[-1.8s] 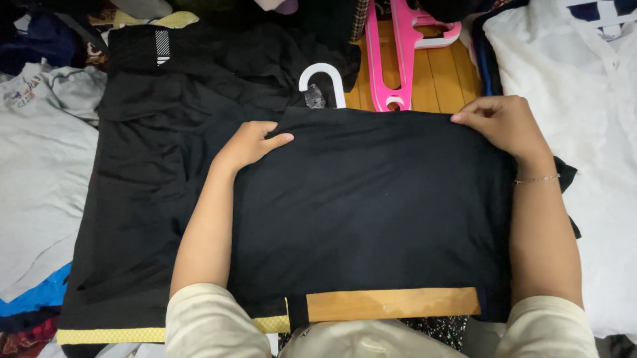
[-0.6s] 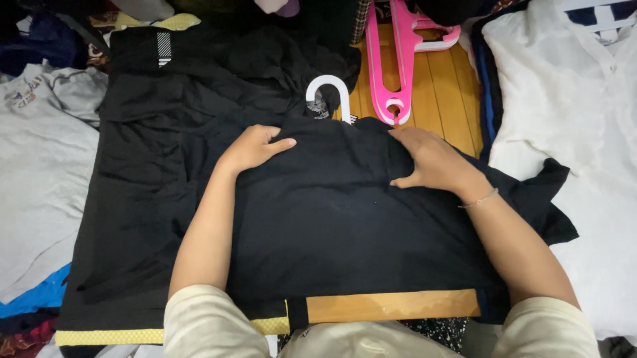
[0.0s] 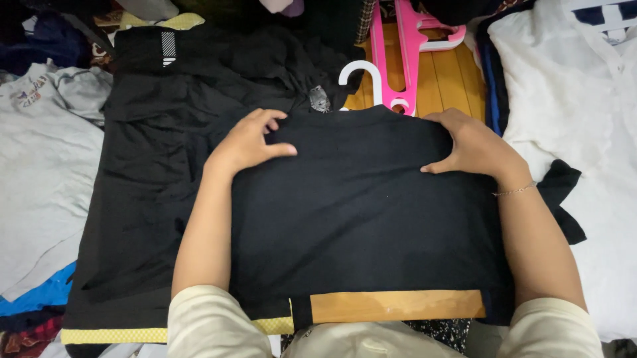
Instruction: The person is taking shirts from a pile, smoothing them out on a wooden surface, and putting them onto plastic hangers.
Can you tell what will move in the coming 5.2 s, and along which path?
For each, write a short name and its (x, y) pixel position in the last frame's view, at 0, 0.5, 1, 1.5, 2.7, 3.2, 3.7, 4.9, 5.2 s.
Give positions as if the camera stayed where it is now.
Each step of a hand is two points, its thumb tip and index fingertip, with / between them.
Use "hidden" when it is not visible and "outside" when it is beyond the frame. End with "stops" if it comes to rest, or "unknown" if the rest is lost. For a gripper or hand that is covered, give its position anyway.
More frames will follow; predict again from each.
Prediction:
dark navy T-shirt: (370, 204) (370, 208) (379, 179) (369, 187) outside outside (635, 110) (615, 86) (626, 89)
white plastic hanger: (377, 92) (373, 98) (330, 61) (336, 69) hidden outside outside outside outside
left hand: (292, 152)/(282, 119) (306, 179)/(307, 118) (283, 162)/(267, 110) (285, 168)/(271, 113) (549, 140)/(546, 75) (600, 76)/(595, 16) (582, 72)/(585, 16) (587, 27)/outside (632, 37)/outside
right hand: (424, 176)/(425, 120) (417, 178)/(419, 123) (484, 181)/(489, 168) (449, 200)/(453, 184) outside outside outside outside outside

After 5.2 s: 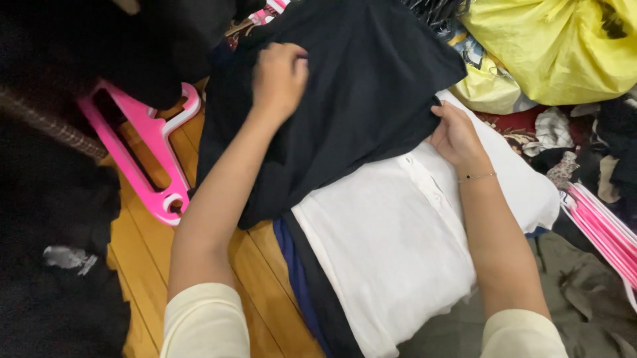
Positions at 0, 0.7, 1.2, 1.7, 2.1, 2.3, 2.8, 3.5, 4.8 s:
dark navy T-shirt: (338, 104) (321, 99) (328, 93) (323, 111) (347, 136) (361, 157) (374, 193) (360, 180) (365, 197)
left hand: (303, 71)/(302, 58) (321, 154)/(328, 145) (306, 151)/(305, 162) (310, 199)/(315, 204) (310, 246)/(339, 238) (341, 291)/(381, 281) outside/(421, 340) outside (224, 178)/(201, 162)
right hand: (430, 110)/(428, 105) (402, 108)/(410, 97) (436, 103)/(439, 92) (458, 90)/(443, 95) (549, 110)/(547, 108) (567, 132)/(558, 141) (566, 183)/(567, 183) (557, 200)/(588, 199) (334, 176)/(342, 144)

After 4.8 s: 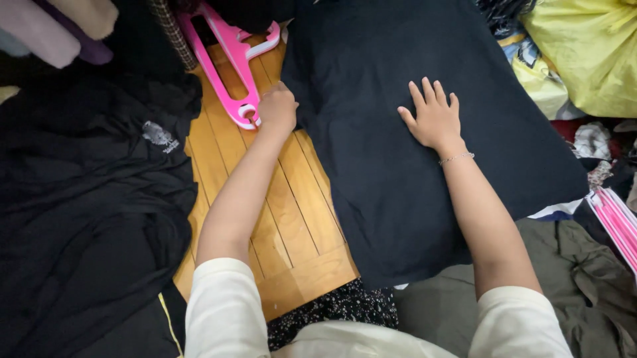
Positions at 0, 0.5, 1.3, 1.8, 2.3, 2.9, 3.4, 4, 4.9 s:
dark navy T-shirt: (418, 139) (416, 138) (440, 140) (427, 138) (421, 134) (424, 132) (422, 130) (422, 129) (427, 131)
left hand: (295, 105)/(279, 87) (267, 76)/(261, 50) (355, 22)/outside (359, 71)/(348, 49) (341, 36)/(326, 2) (346, 24)/outside (342, 25)/outside (345, 25)/outside (372, 57)/(365, 35)
right hand: (400, 108)/(411, 85) (401, 108)/(412, 84) (402, 107)/(413, 83) (404, 92)/(408, 87) (398, 90)/(407, 83) stops

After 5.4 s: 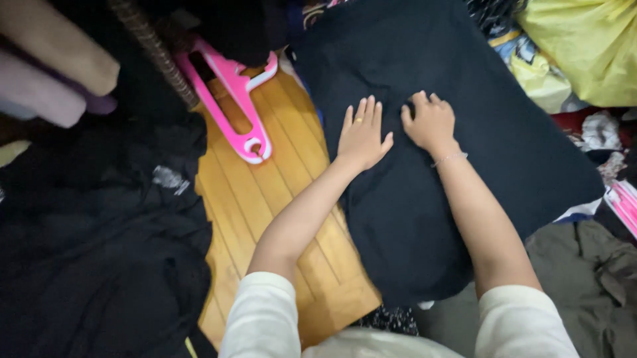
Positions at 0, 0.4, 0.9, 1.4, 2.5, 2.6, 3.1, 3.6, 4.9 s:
black T-shirt with winged emblem: (110, 234) (110, 234) (110, 234) (110, 234) (129, 245) (127, 244) (107, 262) (142, 209) (206, 211)
left hand: (393, 134)/(379, 104) (358, 162)/(359, 142) (183, 189)/(186, 180) (35, 257)/(33, 248) outside outside outside outside (56, 274)/(44, 253)
right hand: (404, 109)/(413, 101) (385, 106)/(388, 107) (229, 167)/(229, 169) (165, 185)/(159, 183) (152, 199)/(152, 199) (144, 202)/(142, 204) (140, 186)/(145, 186) (204, 105)/(213, 101) (290, 153)/(288, 139)

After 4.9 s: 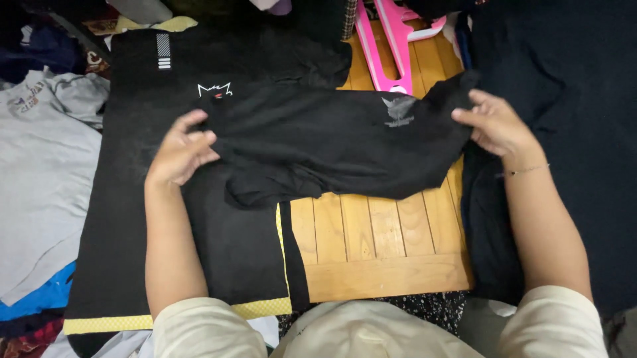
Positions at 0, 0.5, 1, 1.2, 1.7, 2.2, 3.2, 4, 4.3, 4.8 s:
black T-shirt with winged emblem: (333, 139) (360, 70) (365, 77) (360, 117) (366, 96) (389, 71) (376, 194) (370, 178) stops
left hand: (211, 136)/(203, 115) (160, 11)/(143, 1) (184, 41)/(183, 29) (216, 120)/(218, 104) (219, 71)/(226, 57) (192, 100)/(209, 66) (270, 195)/(281, 186) (304, 102)/(304, 102) (315, 120)/(314, 107) (332, 119)/(332, 103)

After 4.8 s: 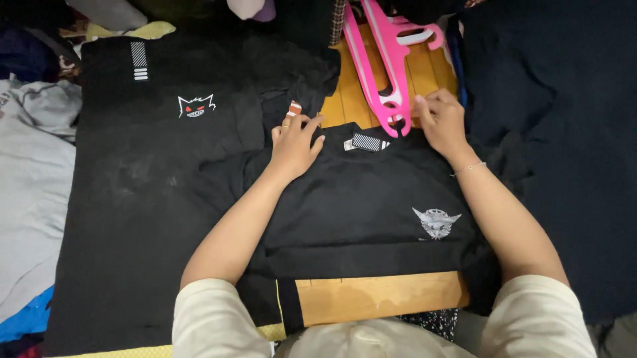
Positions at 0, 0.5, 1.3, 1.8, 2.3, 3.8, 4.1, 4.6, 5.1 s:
pink plastic hanger: (386, 52) (429, 55) (443, 101) (436, 113) (439, 112) (421, 126) (418, 133) (400, 144) (388, 148)
left hand: (322, 138)/(321, 121) (311, 137)/(323, 127) (317, 135)/(314, 130) (303, 138)/(313, 122) (304, 140)/(314, 122) (308, 138)/(318, 119) stops
right hand: (415, 100)/(415, 105) (452, 93)/(460, 74) (482, 102)/(492, 86) (444, 143)/(456, 85) (464, 142)/(468, 80) (443, 153)/(437, 103) (436, 158)/(430, 109) (424, 164)/(417, 114) (413, 170)/(403, 121)

